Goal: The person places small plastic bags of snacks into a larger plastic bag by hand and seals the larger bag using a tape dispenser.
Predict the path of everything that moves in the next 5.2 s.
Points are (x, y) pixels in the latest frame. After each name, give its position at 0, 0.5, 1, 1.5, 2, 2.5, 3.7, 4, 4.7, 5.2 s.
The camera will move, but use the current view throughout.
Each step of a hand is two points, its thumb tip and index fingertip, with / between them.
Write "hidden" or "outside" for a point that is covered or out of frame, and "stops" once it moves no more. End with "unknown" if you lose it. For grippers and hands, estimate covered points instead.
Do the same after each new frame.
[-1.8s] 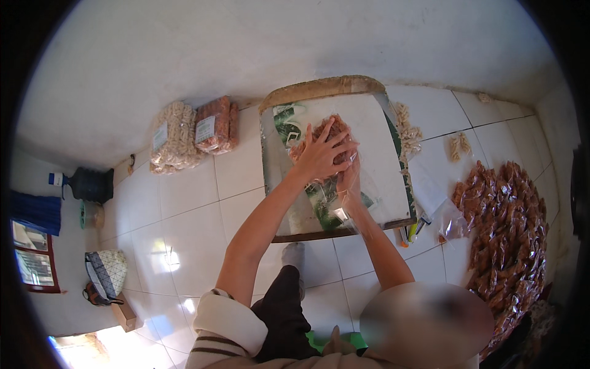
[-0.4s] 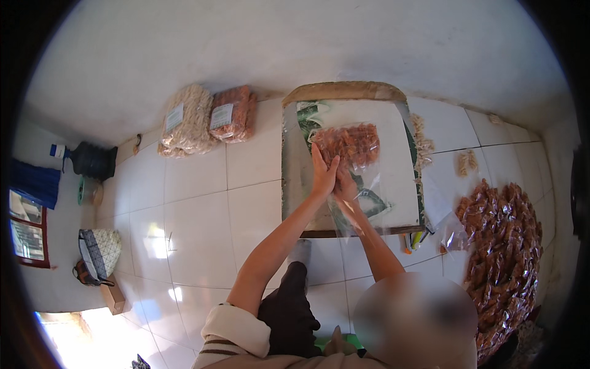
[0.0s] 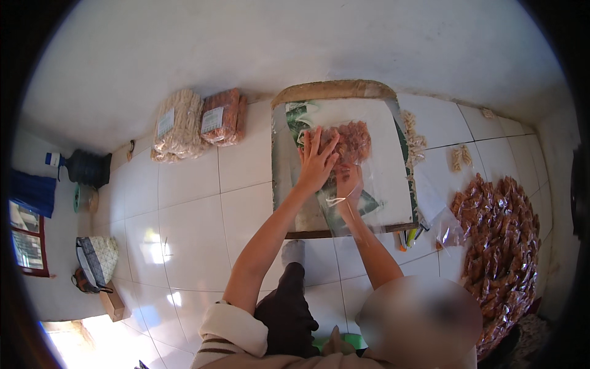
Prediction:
bunch of orange snack packets: hidden hidden hidden (474, 232) (474, 232) (469, 228) (514, 284) (437, 280) (404, 248) (409, 246)
left hand: (338, 156)/(339, 137) (342, 152)/(341, 131) (384, 230)/(381, 212) (477, 237)/(478, 230) (453, 230)/(455, 225) (447, 230)/(453, 214) (500, 230)/(474, 161) (427, 186)/(414, 161) (359, 155)/(356, 152) (359, 229)/(365, 202)
right hand: (338, 169)/(344, 164) (361, 212)/(354, 189) (431, 241)/(430, 230) (479, 246)/(479, 242) (454, 235)/(458, 232) (456, 234)/(466, 229) (465, 251)/(503, 216) (408, 248)/(449, 218) (390, 228)/(413, 199) (400, 239)/(413, 231)

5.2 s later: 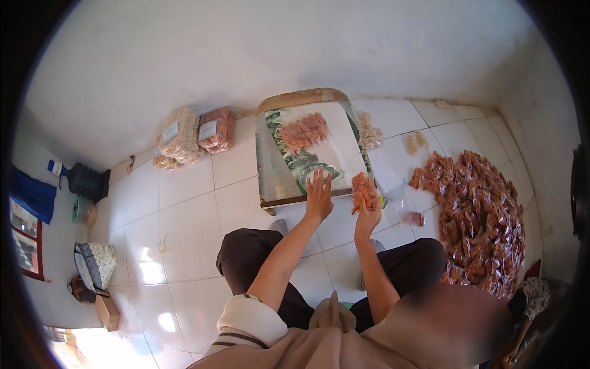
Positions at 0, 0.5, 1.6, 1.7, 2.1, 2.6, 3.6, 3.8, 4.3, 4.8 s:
bunch of orange snack packets: (364, 191) (345, 200) (302, 155) (301, 157) (302, 158) (287, 158) (301, 161) stops
bunch of orange snack packets: hidden hidden hidden hidden hidden hidden (443, 226) (443, 228) (435, 206) (422, 145)
left hand: (329, 199)/(329, 173) (326, 184)/(326, 179) (307, 158)/(292, 153) (309, 159)/(293, 155) (313, 162)/(291, 154) (295, 162)/(274, 154) (417, 229)/(427, 214) (417, 225)/(426, 211) (437, 197)/(435, 191) (399, 105)/(410, 110)
right hand: (361, 195)/(372, 189) (343, 211)/(357, 199) (307, 172)/(312, 158) (306, 170)/(311, 156) (304, 177)/(309, 157) (314, 212)/(311, 190) (435, 235)/(443, 226) (436, 234)/(444, 224) (433, 208)/(441, 202) (410, 160)/(433, 135)

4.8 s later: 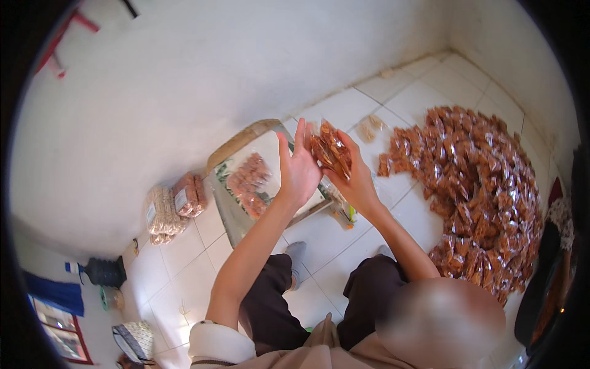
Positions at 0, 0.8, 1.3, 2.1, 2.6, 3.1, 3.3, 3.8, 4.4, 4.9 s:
bunch of orange snack packets: (330, 151) (266, 194) (227, 204) (282, 201) (309, 242) (292, 215) (279, 206) (258, 199) stops
left hand: (275, 131)/(307, 119) (231, 167)/(251, 173) (196, 187)/(208, 186) (273, 211)/(247, 191) (283, 229)/(281, 213) (279, 224)/(275, 210) (257, 212)/(239, 205) (264, 195)/(236, 198) (261, 187)/(223, 182) (413, 198)/(403, 161)
right hand: (324, 174)/(341, 133) (267, 210)/(278, 187) (234, 219)/(237, 187) (280, 208)/(293, 191) (307, 246)/(317, 238) (289, 219)/(294, 209) (281, 214)/(288, 198) (265, 215)/(263, 192) (306, 238)/(302, 218) (460, 225)/(468, 211)

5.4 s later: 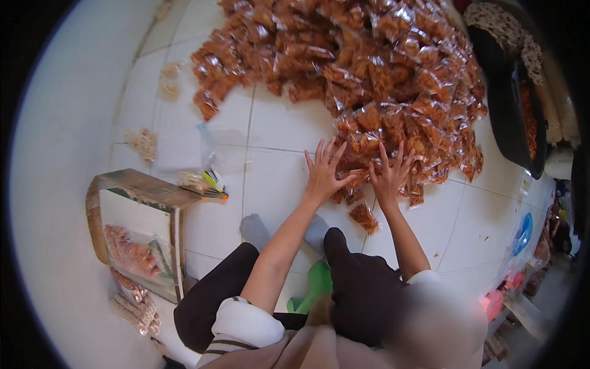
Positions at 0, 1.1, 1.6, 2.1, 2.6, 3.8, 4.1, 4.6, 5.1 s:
bunch of orange snack packets: hidden hidden (277, 114) (273, 116) (180, 105) (114, 291) (116, 292) (116, 302) (115, 323)
left hand: (354, 177)/(343, 143) (318, 142)/(298, 117) (274, 140)/(258, 114) (274, 123)/(261, 116) (164, 114)/(184, 92) (94, 297)/(91, 275) (92, 296)/(92, 274) (96, 305)/(98, 282) (102, 337)/(90, 309)
right hand: (373, 163)/(382, 144) (358, 129)/(362, 110) (291, 127)/(292, 101) (279, 126)/(284, 95) (182, 134)/(190, 76) (124, 292)/(96, 291) (118, 295)/(99, 293) (130, 320)/(102, 307) (131, 332)/(102, 325)

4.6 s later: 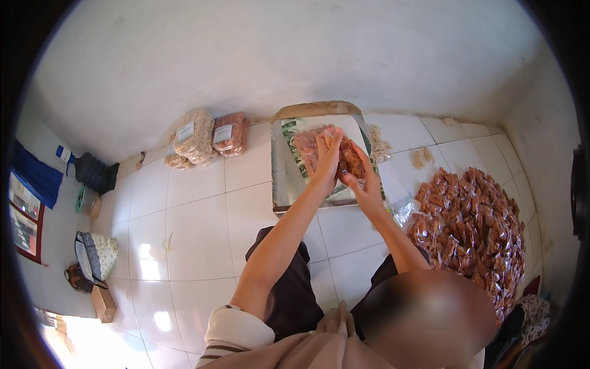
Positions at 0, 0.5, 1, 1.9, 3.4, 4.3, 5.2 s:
bunch of orange snack packets: (344, 157) (334, 154) (384, 150) (370, 142) (383, 150) (352, 201) (340, 177)
left hand: (336, 129)/(336, 131) (299, 122)/(324, 116) (370, 140)/(362, 131) (336, 147)/(351, 133) (335, 130)/(338, 130) (348, 194)/(352, 182) (353, 167)/(354, 167)
right hand: (342, 174)/(354, 145) (331, 173)/(346, 140) (384, 161)/(389, 140) (364, 153)/(386, 130) (378, 162)/(391, 143) (348, 203)/(357, 199) (338, 179)/(347, 166)

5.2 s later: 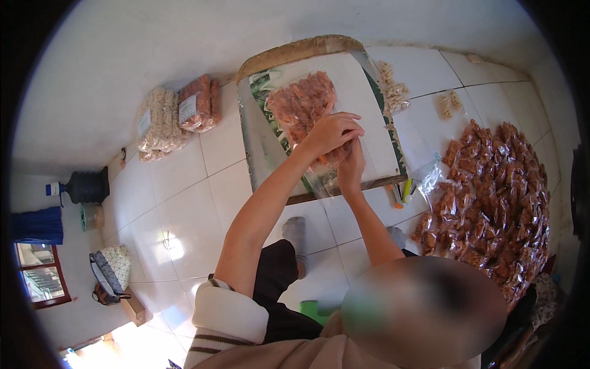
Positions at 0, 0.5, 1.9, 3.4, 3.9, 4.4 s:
small bunch of orange snack packets: hidden hidden (445, 197) (383, 218) (358, 191) (349, 162)
left hand: (358, 134)/(360, 133) (354, 130)/(357, 124) (442, 201)/(445, 191) (346, 192)/(347, 158) (354, 179)/(359, 157) (320, 114)/(322, 96)
right hand: (339, 149)/(350, 129) (340, 158)/(357, 140) (443, 201)/(448, 198) (377, 219)/(387, 210) (355, 197)/(362, 183) (350, 168)/(356, 157)

